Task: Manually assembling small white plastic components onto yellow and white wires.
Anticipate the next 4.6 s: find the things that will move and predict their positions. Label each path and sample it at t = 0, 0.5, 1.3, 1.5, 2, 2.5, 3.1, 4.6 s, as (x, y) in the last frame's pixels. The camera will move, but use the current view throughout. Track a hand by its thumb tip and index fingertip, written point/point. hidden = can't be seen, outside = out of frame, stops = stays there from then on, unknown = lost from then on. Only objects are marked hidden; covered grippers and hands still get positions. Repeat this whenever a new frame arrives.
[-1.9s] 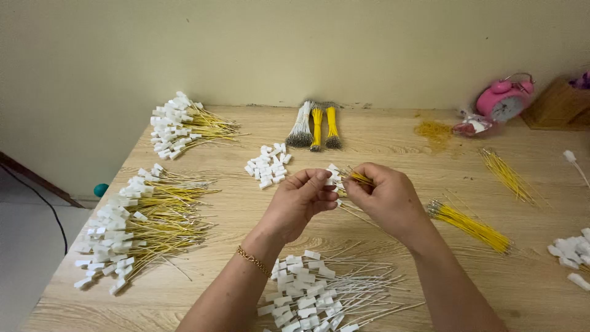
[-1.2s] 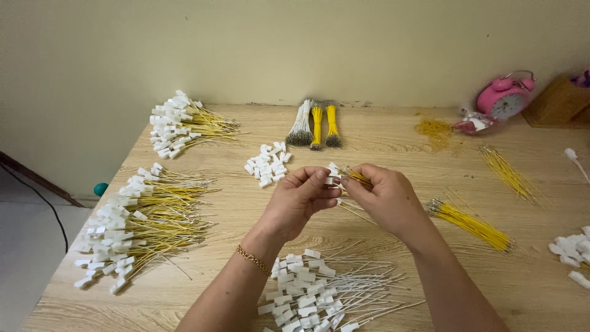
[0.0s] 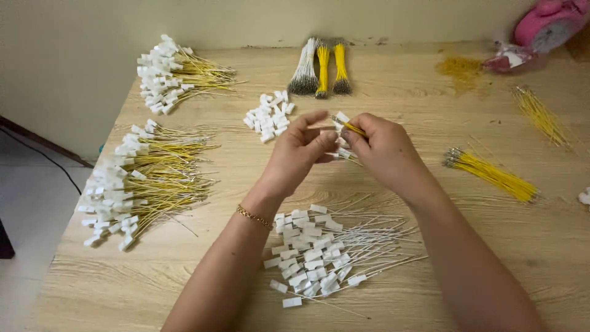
small bunch of yellow wires: (354, 129) (366, 107) (366, 130) (374, 117) (362, 123) (368, 120) (369, 119) (359, 126)
white connector with white wire: (318, 208) (349, 196) (327, 134) (333, 132) (335, 130) (329, 124) (330, 126) (333, 130)
left hand: (333, 134)/(324, 113) (317, 213)/(316, 204) (322, 146)/(324, 130) (331, 146)/(331, 129) (334, 132)/(334, 124) (325, 127)/(324, 114) (323, 124)/(323, 112) (325, 126)/(326, 120)
right hand: (348, 140)/(348, 142) (367, 119)/(356, 110) (357, 140)/(366, 142) (365, 121)/(363, 128) (343, 137)/(345, 134) (352, 130)/(349, 130) (354, 129)/(350, 131) (347, 138)/(349, 137)

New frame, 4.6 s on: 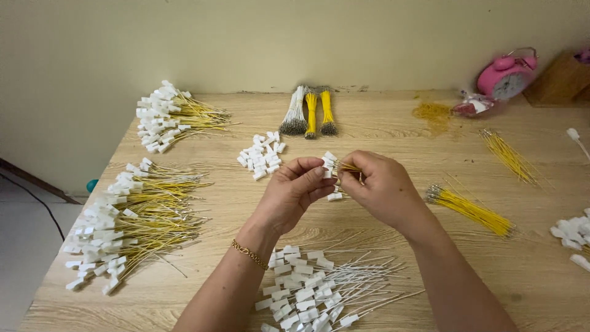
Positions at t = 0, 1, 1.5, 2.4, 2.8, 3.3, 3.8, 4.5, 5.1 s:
white connector with white wire: hidden hidden hidden (319, 165) (331, 167) (326, 164) (331, 168) stops
left hand: (320, 169)/(320, 163) (322, 171)/(321, 164) (303, 180)/(298, 157) (309, 174)/(316, 163) (326, 166)/(330, 164) (317, 160)/(322, 157) (320, 161)/(326, 158) (318, 161)/(323, 158) (319, 166)/(316, 151)
right hand: (341, 179)/(342, 178) (340, 180)/(339, 178) (351, 167)/(348, 166) (340, 174)/(339, 169) (338, 175)/(338, 174) (346, 173)/(345, 172) (345, 174)/(343, 172) (347, 174)/(344, 176) (335, 175)/(340, 179)

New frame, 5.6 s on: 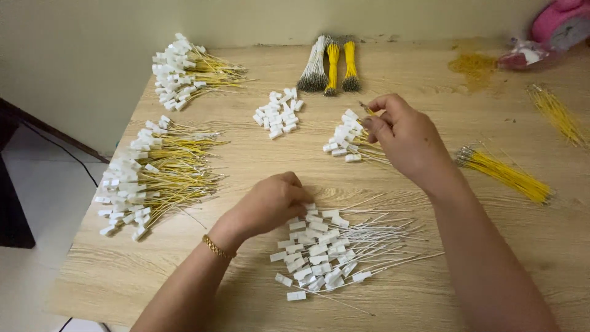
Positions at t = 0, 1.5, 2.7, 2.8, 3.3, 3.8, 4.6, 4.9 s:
small bunch of yellow wires: (371, 113) (377, 121) (380, 123) (379, 122) (381, 121) (416, 89) (355, 114) (359, 123)
white connector with white wire: (309, 206) (349, 128) (348, 124) (350, 124) hidden hidden hidden hidden
left hand: (303, 214)/(310, 203) (347, 124)/(348, 123) (340, 121)/(343, 118) (341, 121)/(344, 117) (346, 138)/(342, 122) (346, 198)/(346, 182) (306, 196)/(312, 179) (292, 202)/(291, 184)
right hand: (371, 121)/(369, 113) (361, 133)/(360, 130) (364, 130)/(364, 133) (362, 130)/(361, 133) (379, 126)/(374, 136) (409, 85)/(411, 107) (357, 121)/(351, 123) (352, 132)/(350, 133)

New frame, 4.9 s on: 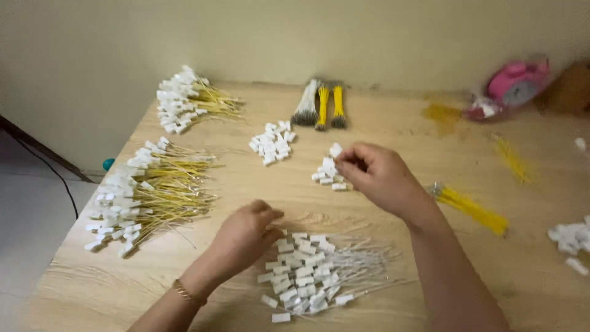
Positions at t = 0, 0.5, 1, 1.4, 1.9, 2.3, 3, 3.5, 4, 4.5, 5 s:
white connector with white wire: hidden (282, 203) (326, 156) (329, 159) (329, 160) (330, 159) hidden hidden hidden hidden hidden
white connector with white wire: hidden hidden hidden hidden hidden (299, 228) (308, 224) (322, 153) (323, 153) (326, 153) (331, 156)
left hand: (281, 232)/(281, 215) (281, 207)/(284, 205) (315, 155)/(321, 152) (317, 154)/(326, 152) (318, 155)/(323, 151) (320, 156)/(322, 152) (302, 232)/(303, 225) (315, 152)/(321, 147) (314, 150)/(322, 149) (317, 150)/(324, 149) (325, 155)/(329, 152)
right hand: (340, 169)/(338, 170) (336, 166)/(333, 165) (340, 164)/(338, 161) (344, 164)/(341, 165) (341, 165)/(338, 166) (337, 159)/(339, 167) (347, 157)/(345, 144) (342, 162)/(338, 158) (346, 159)/(342, 159) (344, 163)/(336, 161) (338, 161)/(342, 164)

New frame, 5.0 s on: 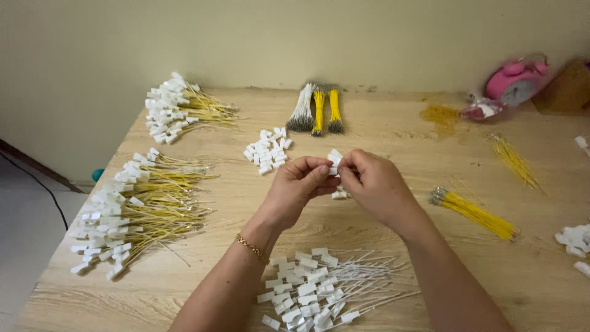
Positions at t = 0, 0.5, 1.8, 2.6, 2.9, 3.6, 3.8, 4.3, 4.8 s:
small bunch of yellow wires: hidden hidden (479, 175) (360, 174) (358, 173) (366, 169) (365, 172) (356, 176) (355, 174)
white connector with white wire: (333, 171) (333, 194) hidden hidden hidden hidden hidden hidden hidden
left hand: (325, 167)/(329, 164) (327, 234)/(326, 226) (328, 182)/(330, 173) (339, 176)/(341, 175) (335, 177)/(339, 176) (325, 166)/(333, 165) (322, 166)/(330, 165) (320, 163)/(329, 172) (323, 164)/(324, 175)
right hand: (339, 174)/(343, 176) (347, 191)/(346, 190) (481, 181)/(480, 179) (351, 184)/(355, 184) (345, 185)/(346, 186) (349, 180)/(352, 177) (350, 180)/(352, 177) (347, 185)/(344, 181) (346, 184)/(346, 183)

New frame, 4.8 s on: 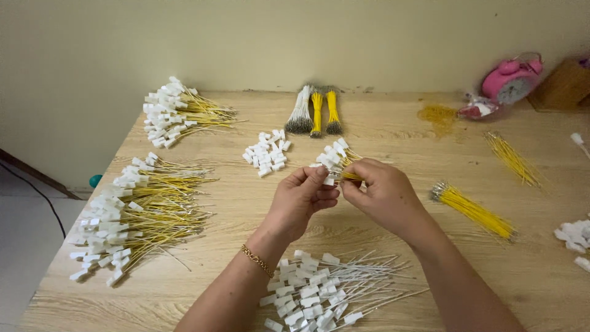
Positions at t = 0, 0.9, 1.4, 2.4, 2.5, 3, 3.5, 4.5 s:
small bunch of yellow wires: (353, 176) (401, 143) (376, 164) (372, 168) (370, 171) (368, 173) (371, 172) (358, 174)
white connector with white wire: hidden (337, 263) (332, 214) (341, 173) (344, 175) (343, 176) (337, 175) (339, 180)
left hand: (321, 166)/(322, 177) (334, 266)/(335, 254) (332, 218)/(335, 208) (342, 177)/(340, 169) (342, 172)/(339, 164) (337, 172)/(339, 172) (325, 161)/(333, 169) (331, 167)/(332, 174)
right hand: (344, 186)/(344, 185) (390, 150)/(393, 145) (368, 165)/(365, 168) (359, 178)/(358, 171) (354, 180)/(353, 177) (353, 180)/(351, 180) (355, 185)/(356, 181) (348, 188)/(352, 189)

